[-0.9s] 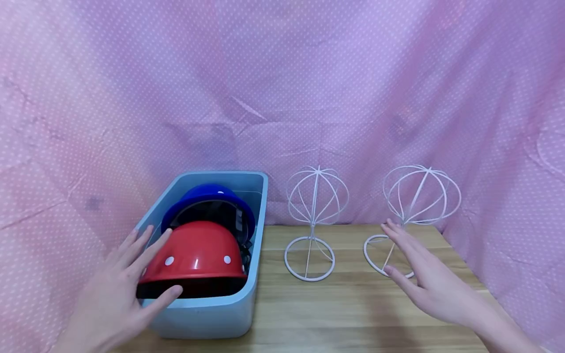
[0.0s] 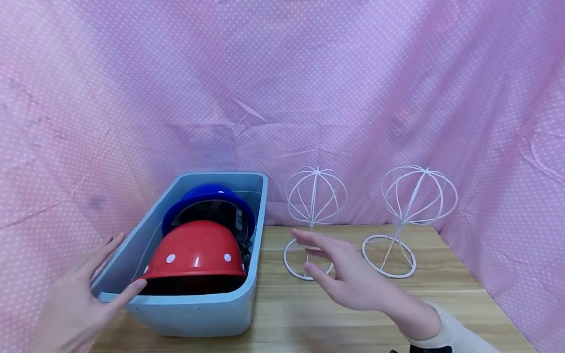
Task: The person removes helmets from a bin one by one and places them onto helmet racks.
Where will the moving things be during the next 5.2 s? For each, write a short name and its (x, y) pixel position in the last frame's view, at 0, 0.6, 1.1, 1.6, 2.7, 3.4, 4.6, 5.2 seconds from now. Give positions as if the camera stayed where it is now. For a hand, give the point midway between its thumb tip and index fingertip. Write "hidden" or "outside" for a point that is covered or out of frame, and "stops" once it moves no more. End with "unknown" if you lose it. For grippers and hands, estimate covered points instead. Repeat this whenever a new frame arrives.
blue hard hat: (208, 204) (208, 204) (208, 204) (208, 204) (200, 204) (200, 203) (193, 202) (215, 180)
left hand: (127, 260) (116, 267) (121, 271) (120, 270) (120, 271) (120, 271) (118, 257) (108, 270)
right hand: (297, 252) (233, 270) (222, 238) (221, 203) (215, 195) (214, 198) (204, 217) (229, 201)

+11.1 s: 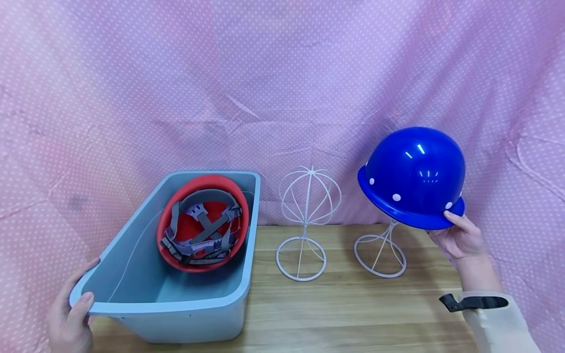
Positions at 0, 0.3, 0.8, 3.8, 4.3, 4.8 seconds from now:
blue hard hat: (414, 177) (414, 181) (413, 184) hidden hidden (413, 191)

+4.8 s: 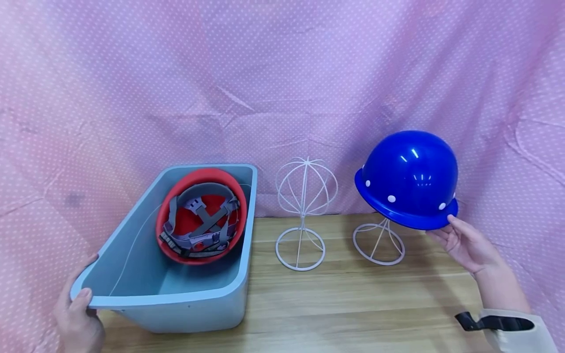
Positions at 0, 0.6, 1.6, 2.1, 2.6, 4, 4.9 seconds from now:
right hand: (442, 215) (412, 241) (328, 267) (305, 269) (284, 262) (225, 186) (205, 176)

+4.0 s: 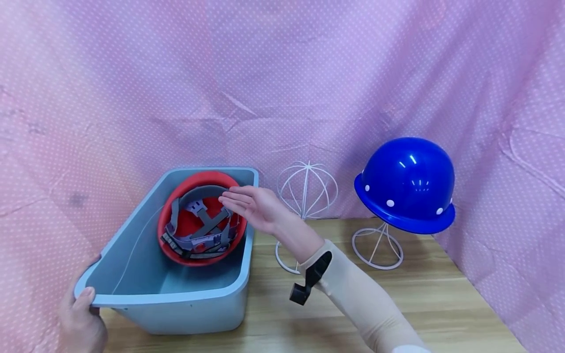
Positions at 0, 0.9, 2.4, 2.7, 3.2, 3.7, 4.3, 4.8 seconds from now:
red hard hat: (202, 219) (203, 220) (201, 224) (198, 232) (192, 253) (192, 254) (188, 253) (181, 224)
right hand: (228, 188) (209, 178) (218, 193) (209, 190) (195, 205) (204, 222) (185, 227) (202, 221)

